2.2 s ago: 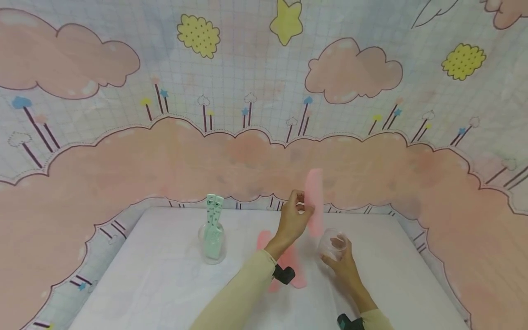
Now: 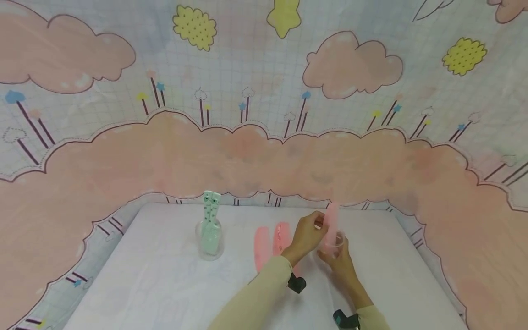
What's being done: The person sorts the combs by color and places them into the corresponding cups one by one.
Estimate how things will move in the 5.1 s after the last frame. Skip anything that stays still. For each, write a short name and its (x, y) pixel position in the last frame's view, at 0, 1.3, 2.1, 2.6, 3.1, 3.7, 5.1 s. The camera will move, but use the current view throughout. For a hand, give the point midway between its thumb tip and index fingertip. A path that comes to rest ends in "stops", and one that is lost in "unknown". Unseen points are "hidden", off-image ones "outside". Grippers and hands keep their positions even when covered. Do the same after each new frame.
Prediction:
plain pink comb: (262, 250) (262, 250) (262, 250) (262, 250) (262, 250) (253, 258) (272, 264)
left hand: (322, 221) (287, 213) (259, 221) (252, 233) (252, 240) (252, 243) (265, 247)

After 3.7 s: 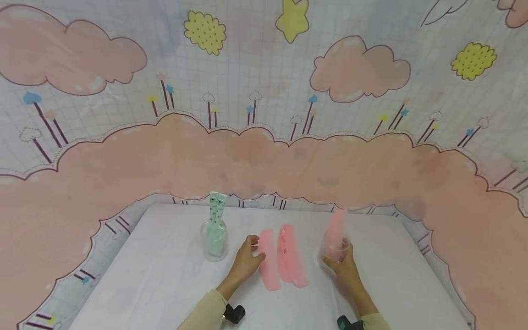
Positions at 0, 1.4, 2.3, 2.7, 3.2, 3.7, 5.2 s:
plain pink comb: (269, 260) (283, 271) (277, 263) (276, 253) (281, 240) (292, 233) (331, 209)
left hand: (257, 245) (270, 250) (265, 245) (263, 235) (270, 224) (281, 216) (320, 200)

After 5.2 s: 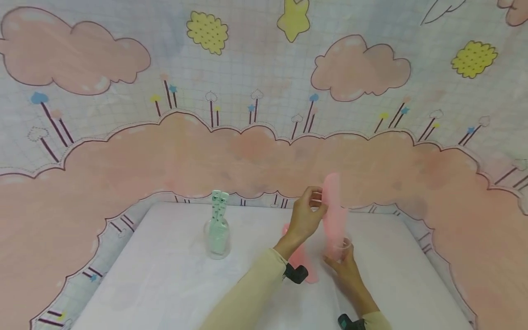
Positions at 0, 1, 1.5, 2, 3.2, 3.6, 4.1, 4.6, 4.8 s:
plain pink comb: (332, 207) (337, 219) (337, 227) (337, 230) stops
left hand: (321, 198) (326, 208) (327, 216) (327, 223) (318, 220) (309, 221) (295, 224) (288, 230) (286, 233)

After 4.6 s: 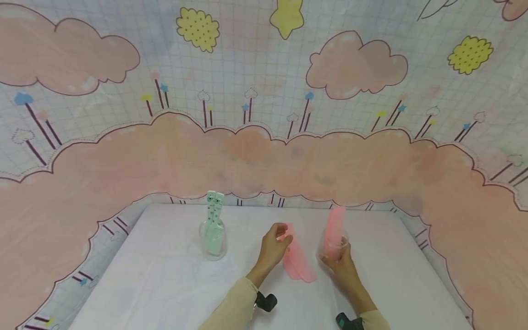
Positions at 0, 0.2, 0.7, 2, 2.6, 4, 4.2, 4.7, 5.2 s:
pink comb with printed pattern: (290, 252) (290, 252) (290, 252) (292, 251) (288, 251) (287, 234) (288, 233) (293, 229) (303, 222)
left hand: (284, 230) (282, 233) (279, 237) (277, 239) (274, 239) (277, 225) (278, 224) (283, 221) (293, 217)

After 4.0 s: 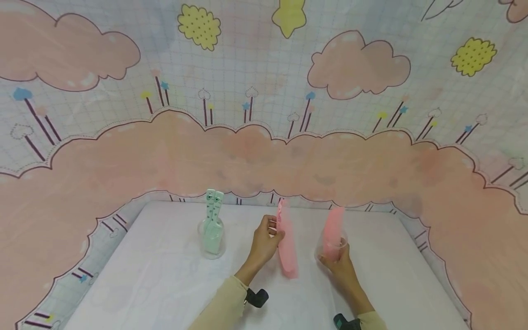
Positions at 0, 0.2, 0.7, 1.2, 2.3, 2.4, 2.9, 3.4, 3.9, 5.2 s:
pink comb with printed pattern: (285, 235) (287, 233) (291, 229) (301, 223) (326, 207) (329, 209) (333, 216) (334, 224) (334, 229) (334, 233)
left hand: (276, 225) (277, 224) (282, 221) (292, 217) (316, 204) (318, 205) (322, 210) (322, 216) (324, 221) (319, 225)

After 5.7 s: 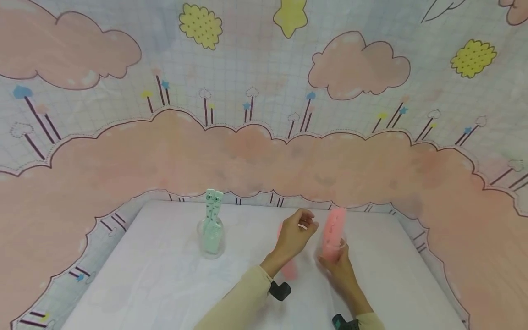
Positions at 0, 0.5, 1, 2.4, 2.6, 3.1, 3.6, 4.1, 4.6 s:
plain pink comb: (289, 268) (289, 268) (289, 268) (289, 268) (289, 268) (290, 243) (288, 249) (281, 243) (288, 235)
left hand: (311, 221) (296, 220) (283, 225) (276, 236) (279, 237) (278, 240) (276, 238) (273, 232) (272, 224)

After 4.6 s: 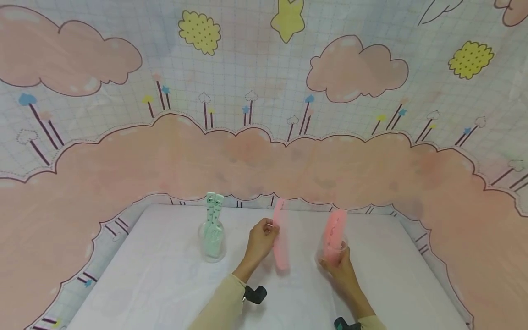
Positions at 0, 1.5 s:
plain pink comb: (280, 235) (305, 225)
left hand: (272, 226) (295, 221)

